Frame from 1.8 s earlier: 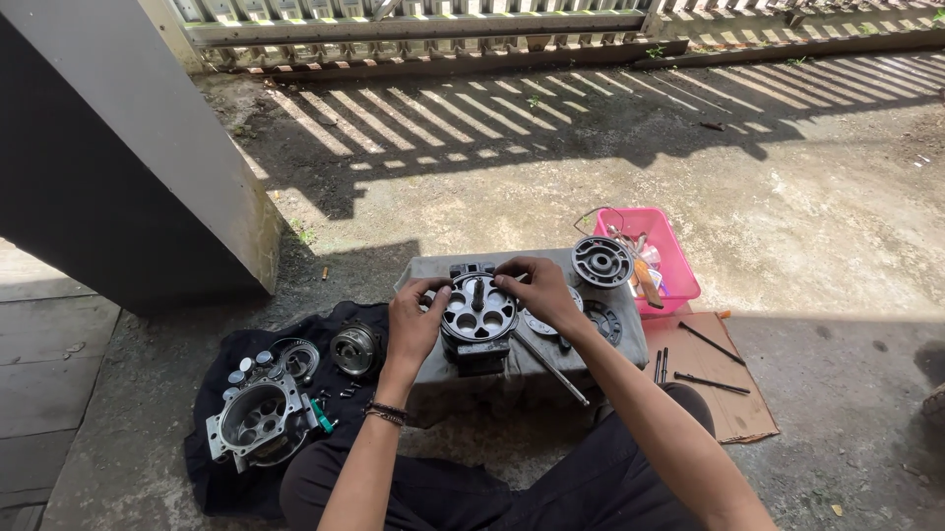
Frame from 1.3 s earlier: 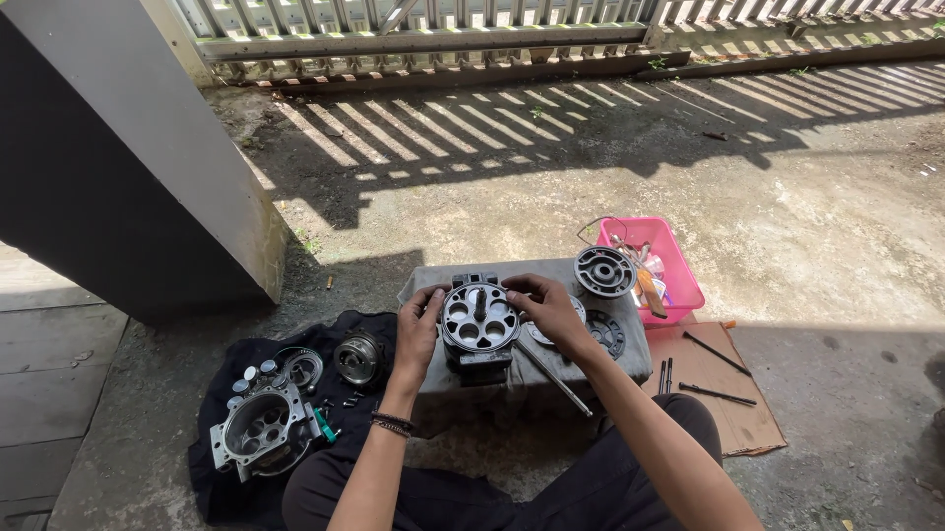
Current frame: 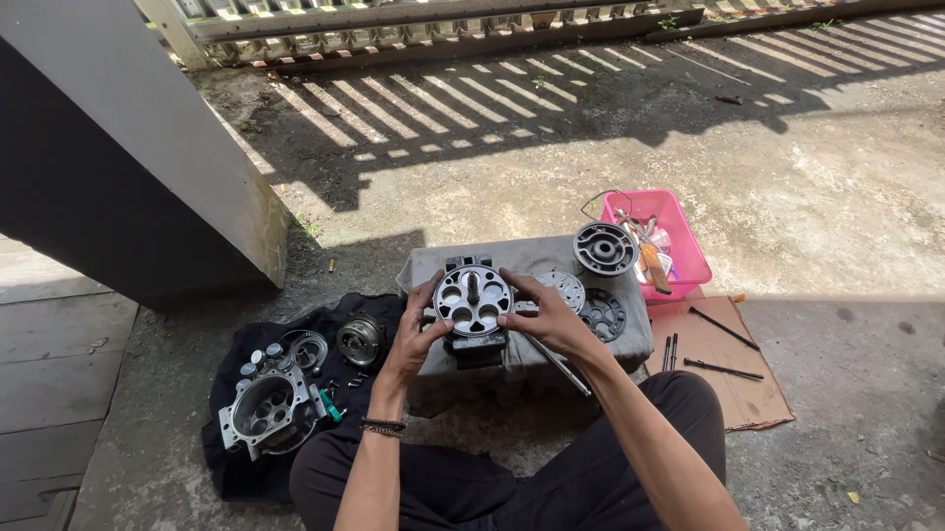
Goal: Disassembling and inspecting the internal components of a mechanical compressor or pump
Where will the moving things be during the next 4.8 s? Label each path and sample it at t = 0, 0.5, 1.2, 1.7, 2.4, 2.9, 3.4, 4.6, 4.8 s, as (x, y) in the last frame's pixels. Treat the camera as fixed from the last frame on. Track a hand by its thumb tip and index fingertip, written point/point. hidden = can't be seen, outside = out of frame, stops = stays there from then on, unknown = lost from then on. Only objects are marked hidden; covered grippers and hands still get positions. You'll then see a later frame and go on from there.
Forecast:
left hand: (459, 322)/(444, 269) (478, 340)/(449, 274) (445, 311)/(443, 275) (446, 289)/(443, 277) (462, 278)/(450, 289) (444, 289)/(441, 279) (443, 307)/(446, 282) (476, 364)/(452, 335) (617, 406)/(621, 397)
right hand: (494, 320)/(498, 270) (470, 338)/(494, 273) (492, 304)/(488, 274) (488, 278)/(492, 274) (467, 276)/(487, 279) (481, 277)/(490, 280) (501, 298)/(498, 283) (662, 324)/(656, 313) (726, 343)/(722, 337)

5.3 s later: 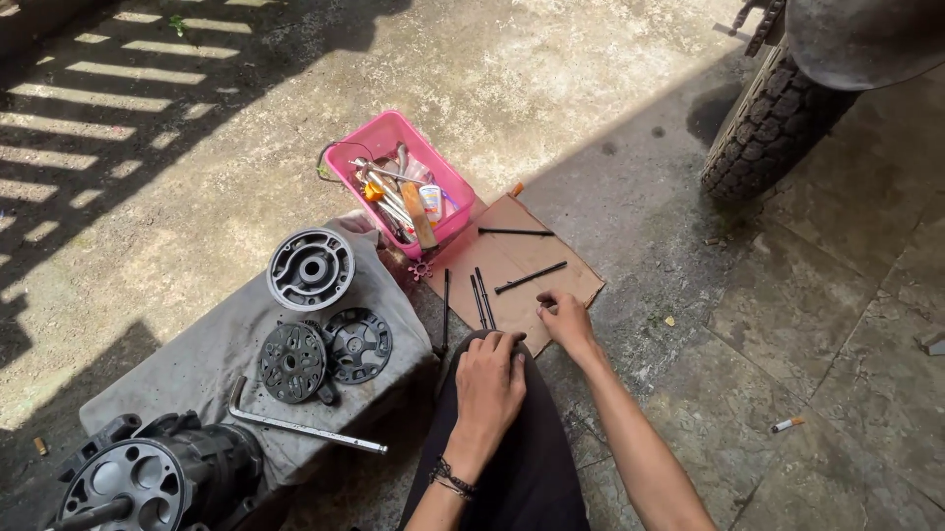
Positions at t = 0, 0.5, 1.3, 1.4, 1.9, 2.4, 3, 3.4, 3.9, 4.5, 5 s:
long black bolt: (530, 277) (530, 277) (530, 277) (530, 277) (550, 280) (528, 269) (519, 237) stops
left hand: (517, 357)/(518, 335) (559, 325)/(569, 308) (524, 303)/(520, 300) (522, 302)/(520, 295) (519, 292)/(514, 284) (525, 277)/(527, 279) (524, 276)/(526, 281) (515, 269)/(520, 277) (513, 264)/(520, 289) (372, 336)/(388, 330) outside/(69, 527)
right hand: (542, 311)/(541, 299) (524, 293)/(520, 277) (519, 295)/(517, 292) (519, 297)/(519, 292) (523, 286)/(521, 280) (534, 279)/(532, 286) (537, 263)/(536, 286) (532, 268)/(527, 279) (531, 274)/(529, 273) (398, 292)/(396, 293) (188, 420)/(190, 409)

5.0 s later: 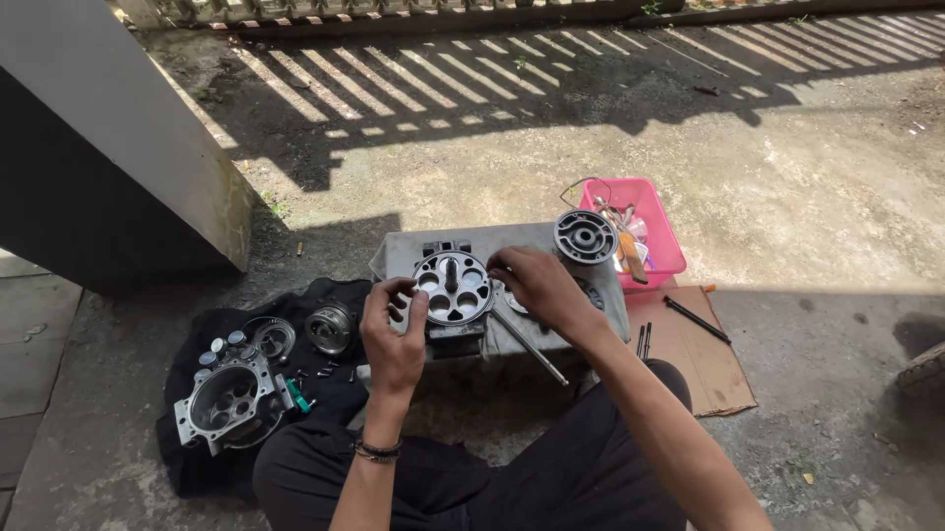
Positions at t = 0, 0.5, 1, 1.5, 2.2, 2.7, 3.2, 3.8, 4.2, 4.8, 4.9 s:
L-shaped silver hex key: (529, 348) (529, 348) (529, 348) (524, 346) (540, 289) (536, 303) stops
left hand: (420, 287)/(417, 281) (415, 265)/(429, 250) (423, 275)/(428, 255) (423, 274)/(428, 254) (414, 276)/(424, 253) (422, 294)/(430, 254) stops
right hand: (494, 270)/(496, 266) (490, 278)/(490, 275) (493, 273)/(487, 277) (529, 332)/(537, 325) (575, 338)/(572, 332) (582, 350)/(580, 344) (587, 352)/(585, 345) (582, 350)/(581, 346) stops

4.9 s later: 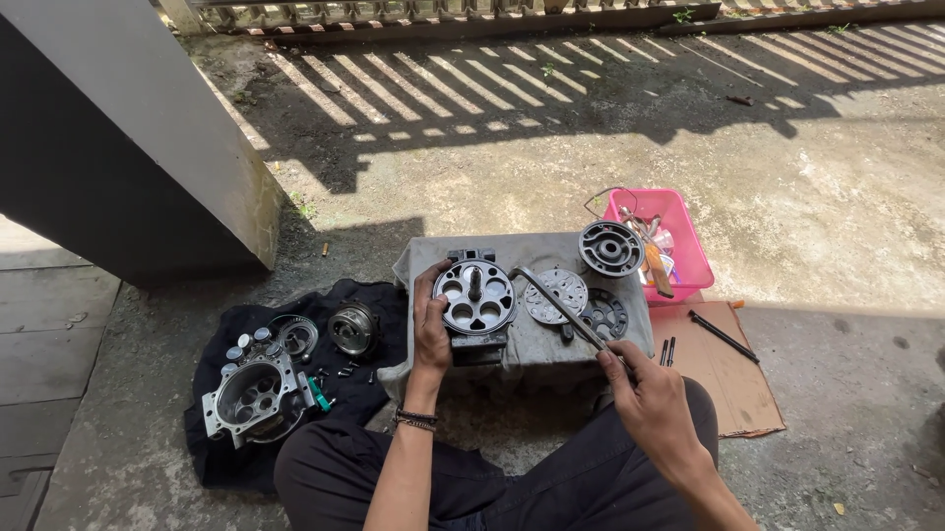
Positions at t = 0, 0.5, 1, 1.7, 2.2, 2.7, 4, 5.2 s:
L-shaped silver hex key: (561, 308) (562, 311) (584, 306) (528, 314) (529, 331) (533, 338) stops
left hand: (443, 299)/(453, 262) (443, 299)/(452, 263) (472, 295)/(455, 253) (509, 302)/(505, 290) (496, 296)/(500, 294) (498, 295)/(499, 300) (508, 300)/(506, 290) (509, 305)/(503, 288)
right hand: (604, 361)/(603, 354) (605, 362)/(604, 357) (618, 360)/(612, 361) (543, 336)/(540, 336) (533, 343)/(537, 338) stops

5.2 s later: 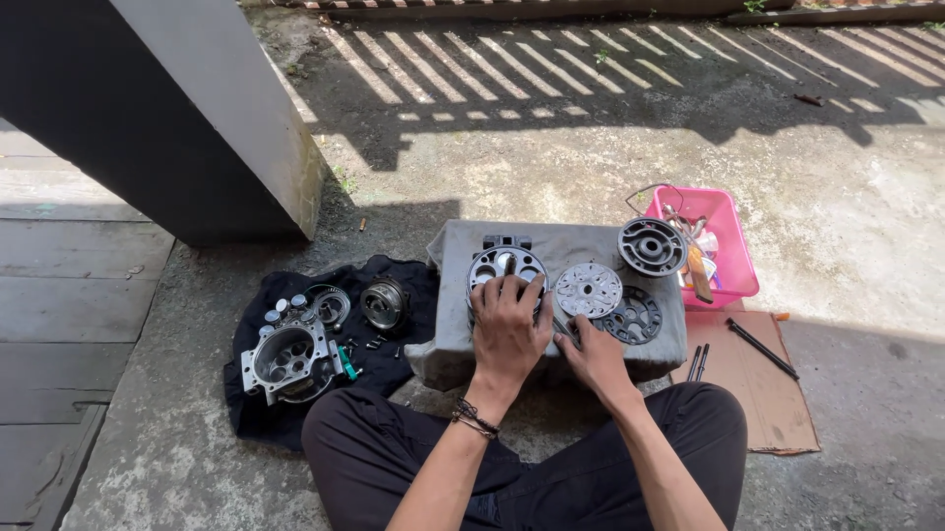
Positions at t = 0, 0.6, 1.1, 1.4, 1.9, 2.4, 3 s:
L-shaped silver hex key: (563, 332) (556, 320) (553, 317) (554, 317) (551, 316) (549, 318) (566, 333)
left hand: (547, 293)/(543, 276) (544, 291)/(542, 276) (543, 290)/(541, 277) (541, 289)/(538, 278) (543, 297)/(538, 274) (522, 297)/(500, 270) (523, 275)/(518, 259)
right hand: (560, 335)/(571, 332) (558, 338)/(568, 331) (558, 335)/(569, 333) (557, 335)/(568, 332) (558, 335)/(569, 330) (555, 339)/(569, 336) (606, 349)/(611, 341)

